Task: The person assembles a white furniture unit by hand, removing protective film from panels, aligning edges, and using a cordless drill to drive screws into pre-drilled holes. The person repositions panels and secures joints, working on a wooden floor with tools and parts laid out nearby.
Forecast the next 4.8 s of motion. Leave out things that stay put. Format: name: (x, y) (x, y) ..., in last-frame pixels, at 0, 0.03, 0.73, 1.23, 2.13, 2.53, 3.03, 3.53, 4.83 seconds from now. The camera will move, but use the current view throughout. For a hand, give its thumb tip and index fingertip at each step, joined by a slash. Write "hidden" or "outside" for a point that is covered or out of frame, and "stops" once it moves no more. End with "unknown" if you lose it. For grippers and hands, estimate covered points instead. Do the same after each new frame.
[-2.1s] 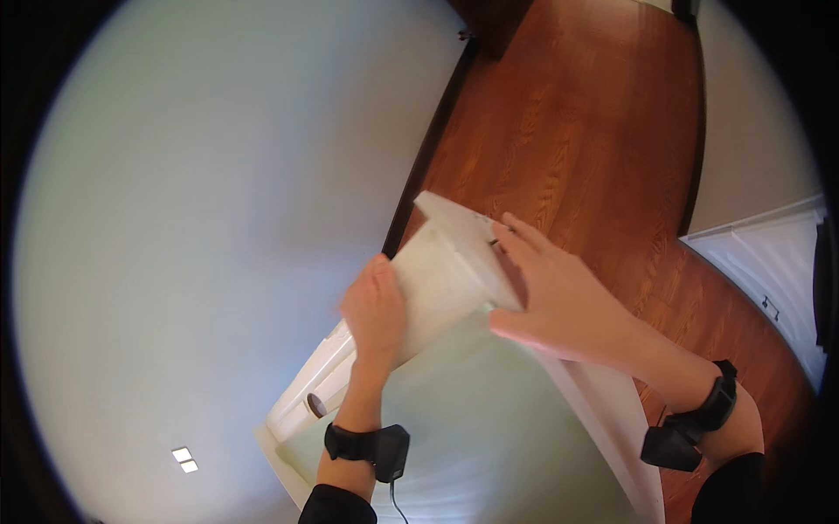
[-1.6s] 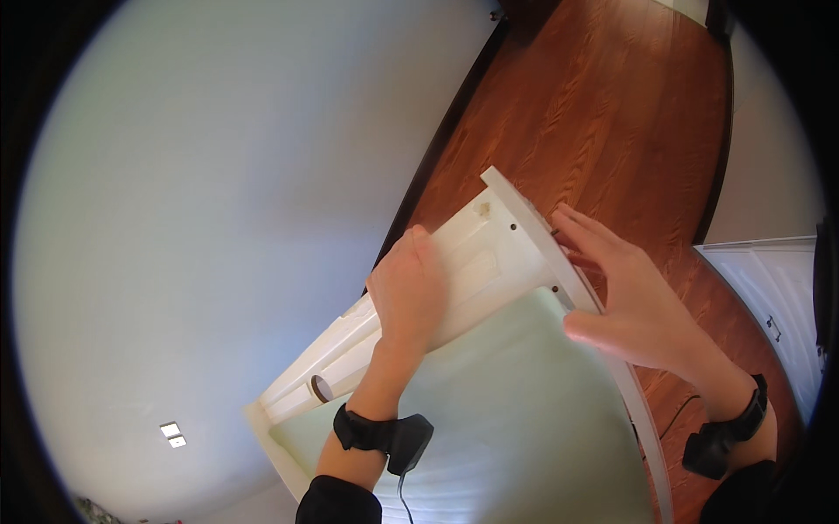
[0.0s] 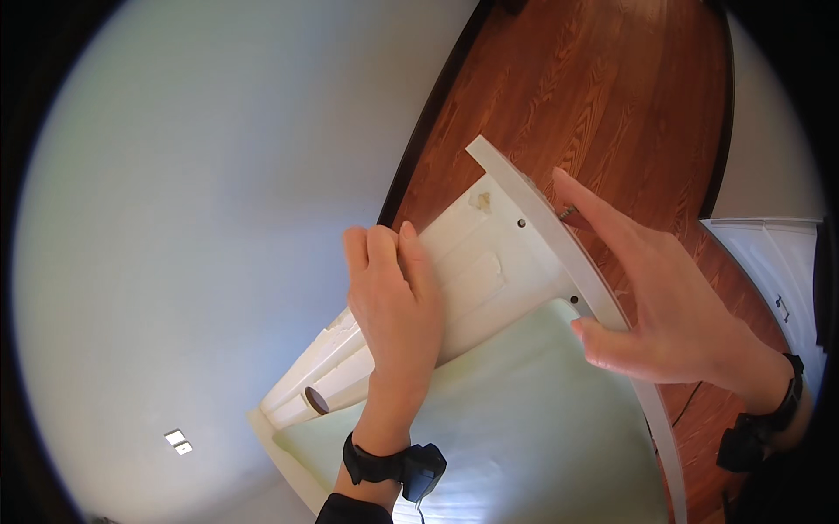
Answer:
white desk with green top: (505, 432) (506, 432) (500, 438) (502, 449) (477, 436) (477, 436) (477, 436) (482, 444) (490, 444)
white side panel: (629, 354) (629, 353) (628, 331) (645, 343) (630, 333) (631, 354) (637, 349) stops
long metal screw: (568, 214) (568, 214) (582, 211) hidden hidden hidden hidden hidden (585, 206)
left hand: (401, 232)/(406, 257) (404, 232)/(405, 257) (430, 261)/(417, 268) (423, 250)/(417, 262) (370, 348)/(377, 343) (484, 519)/outside outside (439, 182)/(438, 227) (450, 194)/(439, 242)
right hand: (598, 328)/(574, 194) (597, 328)/(573, 191) (591, 215)/(570, 200) (585, 204)/(604, 253) (562, 192)/(577, 228) (550, 188)/(562, 222) (555, 187)/(563, 218) (558, 189)/(570, 219) (614, 194)/(626, 208)

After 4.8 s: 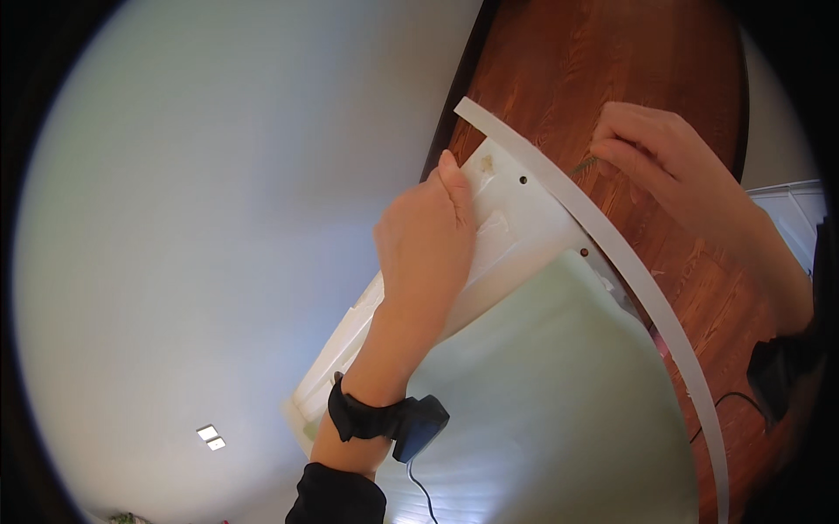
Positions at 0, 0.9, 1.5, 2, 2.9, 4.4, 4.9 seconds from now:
white desk with green top: (511, 426) (509, 408) (526, 414) (528, 408) (524, 409) (528, 405) (533, 410)
white side panel: (653, 301) (650, 285) (664, 268) (669, 272) (656, 267) (659, 258) (649, 270)
long metal screw: (583, 165) (580, 160) (615, 159) (618, 163) (603, 162) (608, 170) (602, 178)
left hand: (452, 165)/(449, 214) (451, 168)/(441, 220) (484, 177)/(467, 218) (468, 187)/(442, 221) (463, 196)/(436, 225) (452, 208)/(436, 221) (451, 213)/(432, 234)
right hand: (607, 147)/(624, 162) (606, 153)/(601, 148) (635, 156)/(632, 152) (634, 158)/(630, 155) (609, 167)/(600, 158) (620, 175)/(614, 163) (589, 169)/(601, 192)

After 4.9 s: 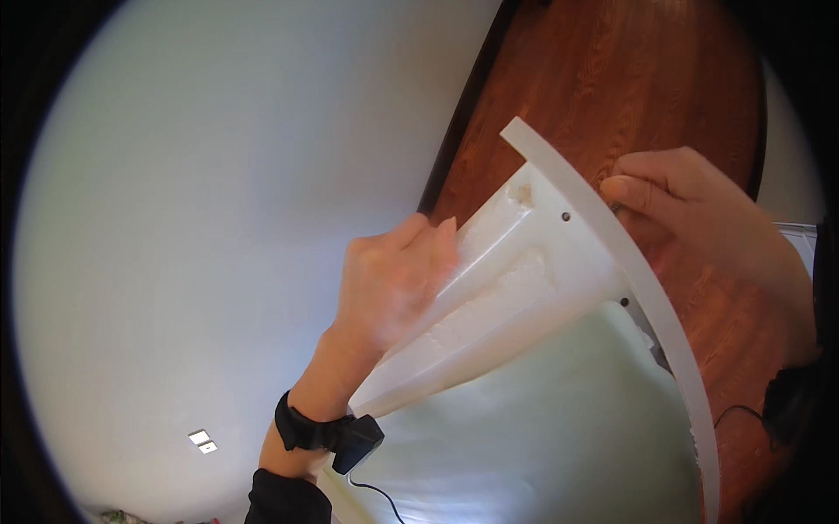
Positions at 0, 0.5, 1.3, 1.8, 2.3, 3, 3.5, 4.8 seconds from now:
white desk with green top: (524, 439) (529, 437) (529, 440) (518, 443) (511, 447) (554, 448) (551, 452) (505, 428)
white side panel: (658, 314) (659, 331) (678, 318) (691, 321) (698, 329) (686, 373) (680, 379) (672, 370)
long metal screw: (615, 207) (605, 210) (627, 201) hidden hidden (633, 245) hidden hidden
left hand: (442, 237)/(421, 260) (453, 233)/(432, 266) (457, 236)/(446, 272) (461, 231)/(440, 284) (462, 231)/(445, 283) (477, 258)/(459, 303) (474, 259)/(456, 305) outside
right hand: (601, 197)/(612, 222) (602, 180)/(632, 240) (628, 190)/(663, 235) (629, 187)/(651, 237) (628, 167)/(646, 213) (638, 230)/(646, 267) (636, 236)/(628, 249) (590, 198)/(598, 247)

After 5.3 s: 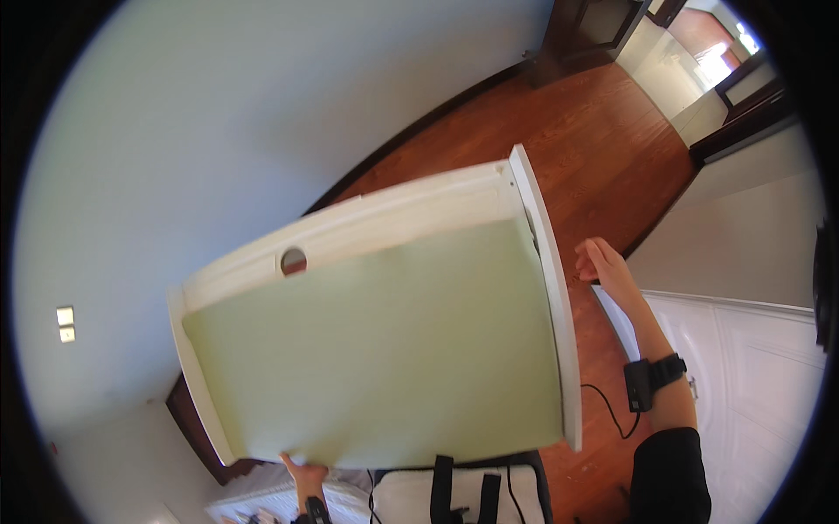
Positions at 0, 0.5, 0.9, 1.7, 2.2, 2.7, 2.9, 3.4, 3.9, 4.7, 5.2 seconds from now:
white desk with green top: (374, 341) (365, 334) (370, 324) (332, 325) (332, 325) (332, 325) (332, 325) (332, 325) (332, 325) (371, 325) (344, 316)
white side panel: (557, 295) (557, 295) (559, 292) (537, 341) (506, 339) (529, 314) (512, 311) (516, 326) (543, 272) (516, 277) (494, 310)
left hand: (278, 452)/(305, 440) (279, 437)/(297, 422) (281, 428)/(298, 414) (411, 505)/(420, 499) outside (365, 518)/(367, 518) (367, 522)/(367, 523) (311, 522)/(312, 519) (536, 441)/(529, 432) (560, 422)/(561, 415) (486, 406)/(503, 394)
right hand: (590, 246)/(580, 257) (584, 430)/(576, 423) (573, 423)/(557, 409) (557, 356)/(543, 358) (483, 369)/(475, 367) (550, 346)/(537, 344) (597, 345)/(578, 341) (596, 343)/(575, 341) (582, 375)/(546, 367) (556, 403)/(540, 412) (549, 409)/(532, 410)

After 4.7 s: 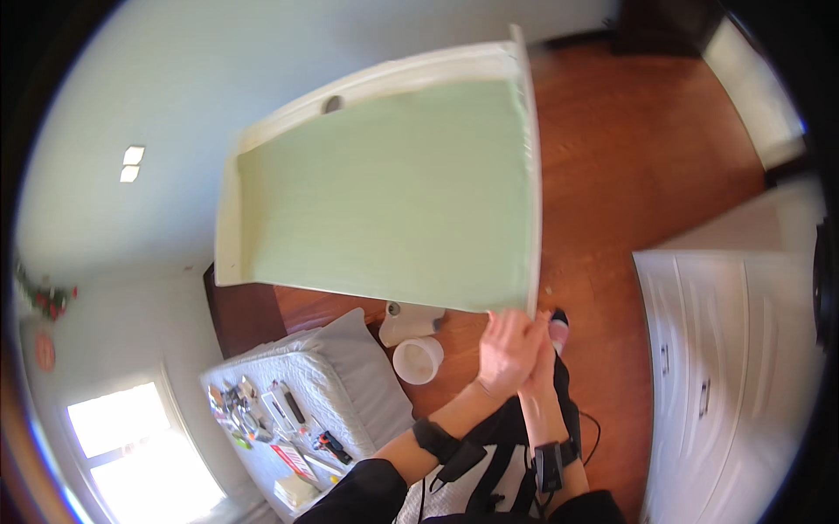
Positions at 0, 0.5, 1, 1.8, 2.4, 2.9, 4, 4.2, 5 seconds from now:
white desk with green top: (380, 190) (369, 192) hidden hidden (347, 189) (392, 217) (421, 244) stops
white side panel: (534, 177) (507, 210) (454, 200) (454, 200) (454, 200) (454, 200) (586, 251) (586, 254) (583, 259)
left hand: (536, 334)/(537, 323) (460, 290)/(488, 291) (471, 292)/(479, 295) (421, 307)/(431, 300) (487, 294)/(472, 286) (459, 299)/(476, 294) (461, 302)/(486, 303) stops
right hand: (543, 320)/(520, 322) (532, 324)/(512, 317) (558, 294)/(560, 290) (564, 288)/(564, 286) (539, 298)/(544, 293) (543, 299)/(543, 289) (551, 300)/(554, 295) stops

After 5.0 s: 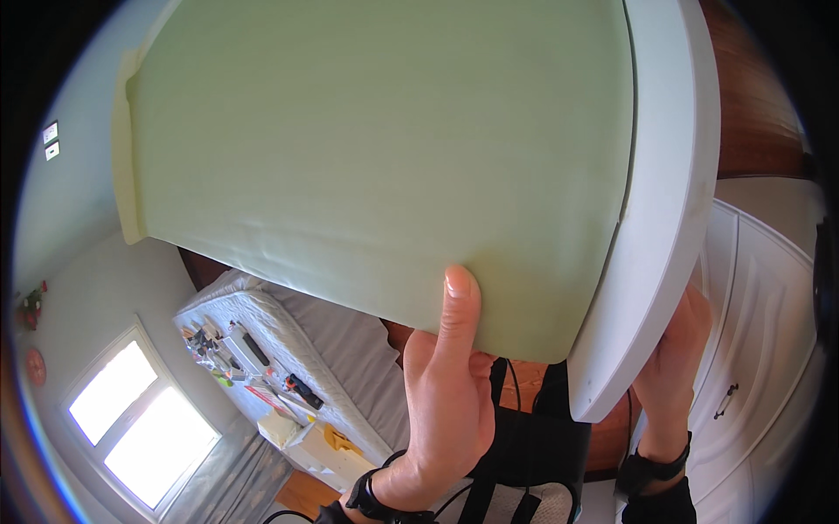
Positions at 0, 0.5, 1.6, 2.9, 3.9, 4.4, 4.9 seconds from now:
white desk with green top: (367, 144) (366, 139) (348, 126) (362, 106) (240, 91) stops
white side panel: (669, 196) (655, 198) (697, 127) (616, 164) (627, 94) stops
left hand: (433, 273)/(490, 266) (437, 277)/(493, 271) (466, 278)/(511, 275) (451, 291)/(505, 286) (512, 348)/(529, 328) (441, 516)/(440, 511) (421, 468)/(423, 468)
right hand: (633, 281)/(624, 281) (636, 283)/(621, 319) (653, 273)/(617, 276) (626, 289)/(614, 324) (630, 341)/(625, 349) (461, 465)/(503, 435) (322, 462)/(343, 471)

